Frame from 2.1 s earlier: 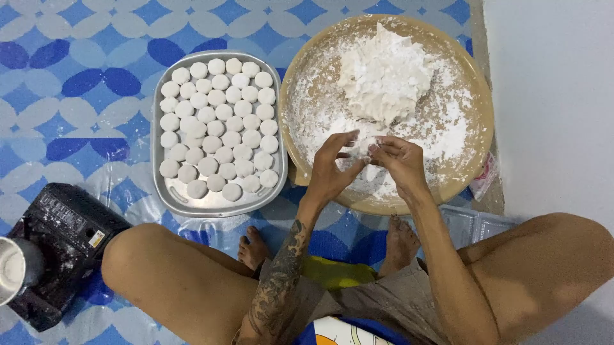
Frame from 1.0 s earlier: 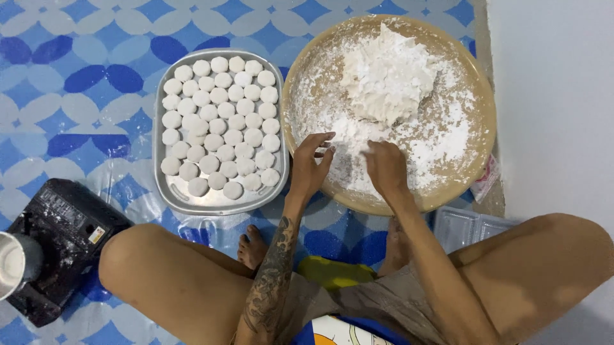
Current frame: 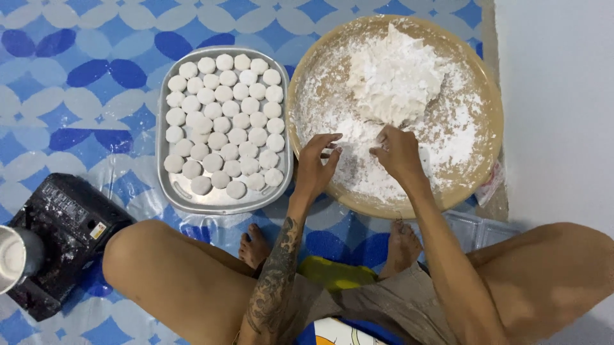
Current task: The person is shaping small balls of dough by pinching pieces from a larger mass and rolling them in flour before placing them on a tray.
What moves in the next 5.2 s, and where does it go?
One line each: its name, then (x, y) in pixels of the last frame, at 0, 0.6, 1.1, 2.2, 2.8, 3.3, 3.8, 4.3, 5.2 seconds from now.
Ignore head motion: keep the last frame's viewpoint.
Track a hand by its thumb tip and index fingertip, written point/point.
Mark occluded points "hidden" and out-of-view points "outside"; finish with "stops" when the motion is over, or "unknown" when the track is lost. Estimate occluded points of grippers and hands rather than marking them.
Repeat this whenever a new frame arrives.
left hand: (338, 148)/(342, 134) (340, 150)/(343, 136) (337, 149)/(341, 135) (345, 154)/(348, 141) (343, 152)/(346, 139) (343, 152)/(347, 140) (354, 151)/(357, 138) (364, 162)/(358, 142) (359, 154)/(359, 140)
right hand: (371, 153)/(377, 142) (366, 147)/(373, 139) (377, 141)/(376, 138) (375, 148)/(385, 132) (367, 154)/(372, 143) (363, 152)/(366, 152) (364, 157)/(379, 142) (372, 154)/(378, 147) (361, 163)/(370, 146)

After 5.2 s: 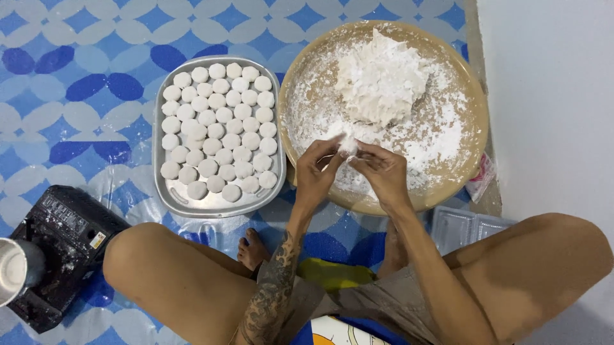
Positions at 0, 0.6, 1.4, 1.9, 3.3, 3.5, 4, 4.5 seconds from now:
right hand: (348, 161)/(356, 145) (358, 148)/(366, 139) (357, 146)/(366, 139) (350, 149)/(360, 140) (353, 149)/(360, 138) (356, 146)/(365, 135) (358, 146)/(364, 138) (355, 145)/(360, 138)

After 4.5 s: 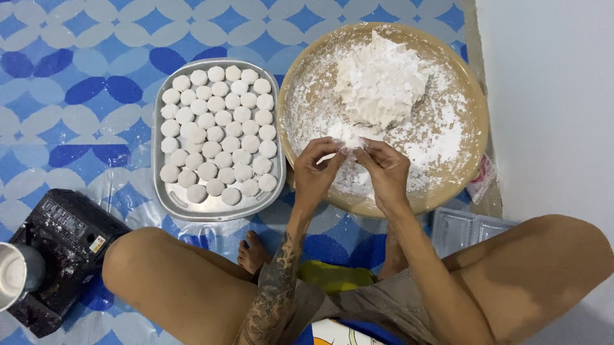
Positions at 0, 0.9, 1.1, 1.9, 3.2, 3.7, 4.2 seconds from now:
left hand: (344, 151)/(341, 148) (341, 148)/(341, 134) (346, 152)/(343, 143) (344, 154)/(340, 135) (343, 152)/(344, 147) (343, 150)/(342, 140) (342, 150)/(341, 138)

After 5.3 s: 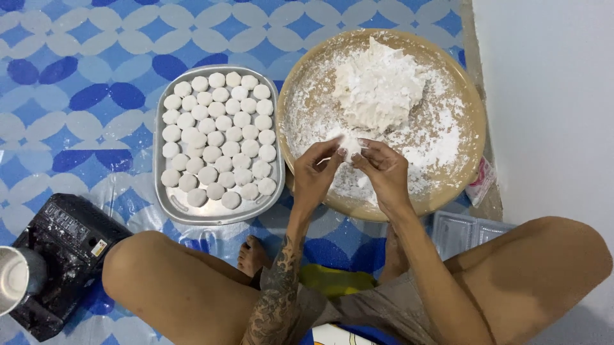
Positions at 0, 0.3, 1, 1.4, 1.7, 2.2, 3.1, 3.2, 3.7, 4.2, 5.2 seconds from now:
small white dough ball: (350, 146) (347, 145) (346, 151) (352, 157) (351, 152) (361, 158) (375, 154) (371, 155) (369, 153) (360, 161) (346, 154)
left hand: (344, 150)/(341, 140) (338, 149)/(338, 137) (340, 153)/(341, 142) (317, 147)/(316, 137) (319, 153)/(317, 142) (335, 162)/(332, 137) (359, 179)/(357, 160) (348, 171)/(342, 147) (347, 176)/(346, 166) (324, 164)/(325, 157) (338, 160)/(339, 147)
right hand: (350, 153)/(359, 143) (352, 153)/(360, 142) (346, 160)/(354, 145) (353, 163)/(363, 150) (354, 155)/(356, 144) (355, 168)/(367, 156) (371, 155)/(383, 146) (370, 156)/(380, 146) (364, 156)/(374, 146) (351, 171)/(363, 156) (347, 162)/(356, 147)

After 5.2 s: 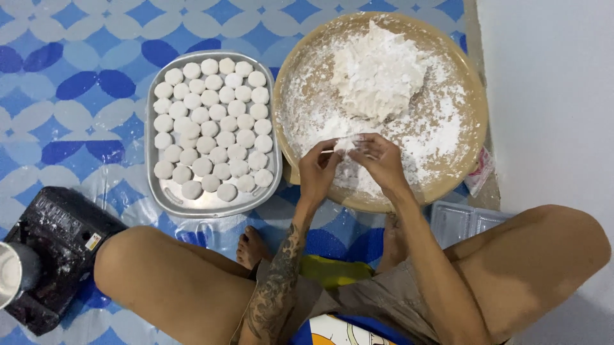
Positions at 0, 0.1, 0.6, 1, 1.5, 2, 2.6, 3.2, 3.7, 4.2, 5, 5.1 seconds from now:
small white dough ball: (346, 146) (349, 145) (347, 143) (347, 141) (350, 144) (348, 141) (348, 139) (345, 135) (345, 135) (347, 136) (295, 131) (281, 125)
left hand: (339, 151)/(339, 138) (342, 149)/(343, 142) (343, 148)/(340, 141) (341, 147)/(342, 136) (342, 149)/(338, 136) (340, 147)/(341, 139) (342, 147)/(338, 138) (338, 142)/(334, 129) (338, 142)/(334, 124) (336, 146)/(335, 134) (286, 134)/(284, 128) (271, 128)/(267, 121)
right hand: (348, 154)/(356, 138) (349, 153)/(357, 142) (350, 148)/(355, 136) (353, 143)/(354, 133) (356, 142)/(359, 135) (351, 146)/(356, 133) (354, 141)/(360, 132) (346, 145)/(355, 134) (352, 139)/(358, 131) (351, 143)/(359, 128) (298, 131)/(304, 122) (282, 125)/(290, 116)

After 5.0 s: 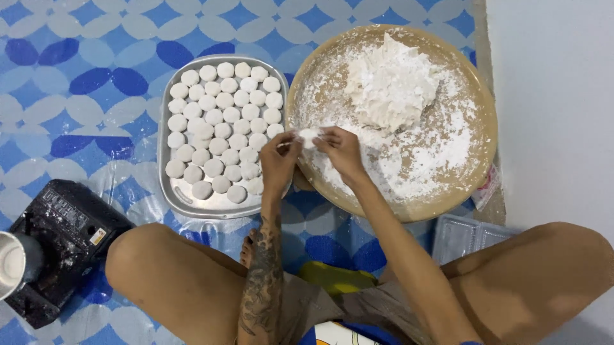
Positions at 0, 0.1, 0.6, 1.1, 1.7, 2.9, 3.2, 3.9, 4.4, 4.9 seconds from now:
small white dough ball: (308, 137) (294, 130) (256, 114) stops
small white dough piece: hidden hidden hidden hidden hidden hidden (442, 113) (449, 125) (452, 132) (368, 157)
left hand: (301, 140)/(299, 134) (287, 133)/(283, 126) (253, 123)/(246, 107) (353, 131)/(354, 115) (396, 126)/(397, 100) (405, 126)/(400, 99) (405, 126)/(401, 99) (401, 121)/(399, 99) (404, 126)/(400, 102) (342, 129)/(336, 105)
right hand: (313, 137)/(318, 129) (296, 131)/(304, 122) (284, 122)/(289, 106) (429, 115)/(439, 114) (424, 88)/(438, 97) (436, 110)/(458, 91) (428, 119)/(440, 101) (443, 122)/(450, 118) (443, 137)/(455, 124) (368, 160)/(367, 150)

